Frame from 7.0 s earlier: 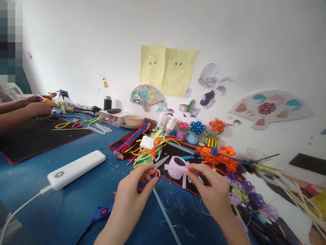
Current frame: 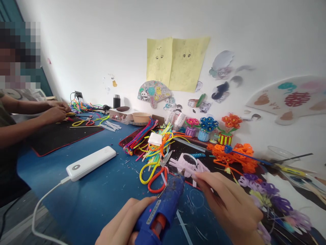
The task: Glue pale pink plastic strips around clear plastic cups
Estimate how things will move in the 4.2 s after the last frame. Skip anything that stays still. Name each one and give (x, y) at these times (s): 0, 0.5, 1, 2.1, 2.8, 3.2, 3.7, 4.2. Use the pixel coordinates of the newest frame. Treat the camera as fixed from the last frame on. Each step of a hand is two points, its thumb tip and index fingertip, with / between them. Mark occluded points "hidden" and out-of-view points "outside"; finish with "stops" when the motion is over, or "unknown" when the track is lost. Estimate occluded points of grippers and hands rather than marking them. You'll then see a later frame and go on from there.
clear plastic cup with pale pink strips: (187, 164) (187, 164) (187, 164) (193, 147) (200, 144) (201, 145) (206, 152) (205, 152)
pale pink plastic strip: (182, 168) (182, 167) (190, 160) (216, 153) (212, 152) (209, 153) (205, 161) (205, 161)
right hand: (203, 176)/(197, 179) (203, 176)/(198, 179) (206, 168)/(205, 170) (228, 158)/(227, 161) (225, 158)/(223, 159) (222, 159)/(216, 160) (213, 160)/(211, 164) (211, 160)/(210, 165)

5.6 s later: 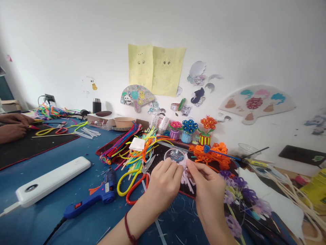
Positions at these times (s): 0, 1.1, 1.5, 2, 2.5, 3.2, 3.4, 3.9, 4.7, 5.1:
clear plastic cup with pale pink strips: (176, 159) (176, 161) (175, 161) (175, 160) (176, 160) (184, 181) (182, 183) (181, 184) (179, 184) (177, 182)
left hand: (182, 171)/(181, 178) (178, 171)/(178, 178) (179, 171)/(178, 179) (180, 171)/(179, 177) (180, 172)/(181, 174) (178, 165)/(179, 177) (178, 166)/(177, 178) (179, 168)/(176, 178) (176, 167)/(175, 178) (176, 166)/(174, 177)
right hand: (186, 162)/(187, 168) (191, 164)/(188, 166) (191, 163)/(188, 166) (191, 165)/(187, 165) (184, 164)/(189, 165) (189, 162)/(188, 163) (185, 167)/(185, 172) (186, 169)/(186, 176) (181, 180)/(182, 175) (190, 183)/(179, 167)

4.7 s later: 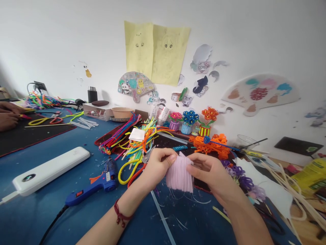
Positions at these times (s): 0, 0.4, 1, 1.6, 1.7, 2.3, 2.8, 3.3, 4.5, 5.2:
clear plastic cup with pale pink strips: (180, 173) (179, 171) (179, 167) (180, 165) (181, 164) (187, 159) (189, 158) (189, 159) (192, 164) (192, 163)
left hand: (178, 157)/(176, 167) (178, 156)/(175, 166) (177, 150)/(170, 163) (178, 149)/(171, 161) (178, 148)/(172, 159) (181, 153)/(181, 144) (194, 176)/(183, 139) (190, 173)/(184, 145) (183, 161)/(187, 151) (187, 169)/(189, 150)
right hand: (184, 169)/(183, 165) (194, 173)/(180, 156) (209, 149)/(206, 149) (203, 149)/(209, 171) (198, 152)/(196, 157) (188, 168)/(189, 139) (190, 166)/(193, 137) (191, 166)/(192, 139) (194, 175)/(192, 143) (194, 174)/(192, 141)

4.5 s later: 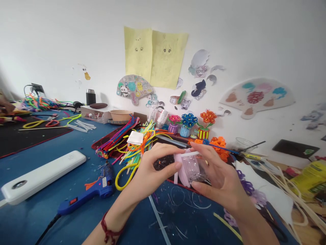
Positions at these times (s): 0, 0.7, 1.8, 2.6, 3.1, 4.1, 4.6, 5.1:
clear plastic cup with pale pink strips: (192, 169) (192, 168) (190, 171) (187, 174) (184, 170) (181, 167) (177, 158) (177, 163)
left hand: (183, 166)/(186, 155) (187, 174)/(188, 155) (183, 166)/(186, 157) (181, 164)/(182, 158) (186, 175)/(182, 155) (185, 182)/(179, 142) (176, 169)/(170, 135) (177, 175)/(178, 145)
right hand: (194, 181)/(192, 147) (194, 180)/(192, 145) (197, 182)/(190, 147) (199, 175)/(181, 151) (195, 171)/(183, 150) (193, 175)/(185, 150) (232, 156)/(211, 156) (253, 167)/(237, 186)

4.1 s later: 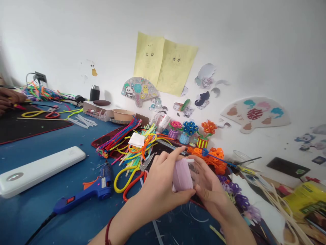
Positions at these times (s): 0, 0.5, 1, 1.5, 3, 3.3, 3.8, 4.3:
clear plastic cup with pale pink strips: (184, 175) (181, 166) (179, 170) (181, 195) (181, 198) stops
left hand: (188, 190)/(185, 149) (180, 177)/(177, 141) (178, 182)/(183, 152) (195, 181)/(195, 177) (169, 161)/(165, 171) (169, 161)/(167, 170) (183, 174)/(181, 179) (179, 215)/(185, 206)
right hand: (198, 184)/(190, 158) (238, 169)/(215, 167) (260, 183)/(240, 200) (205, 173)/(211, 217) (273, 231)/outside outside outside (267, 211)/(245, 210)

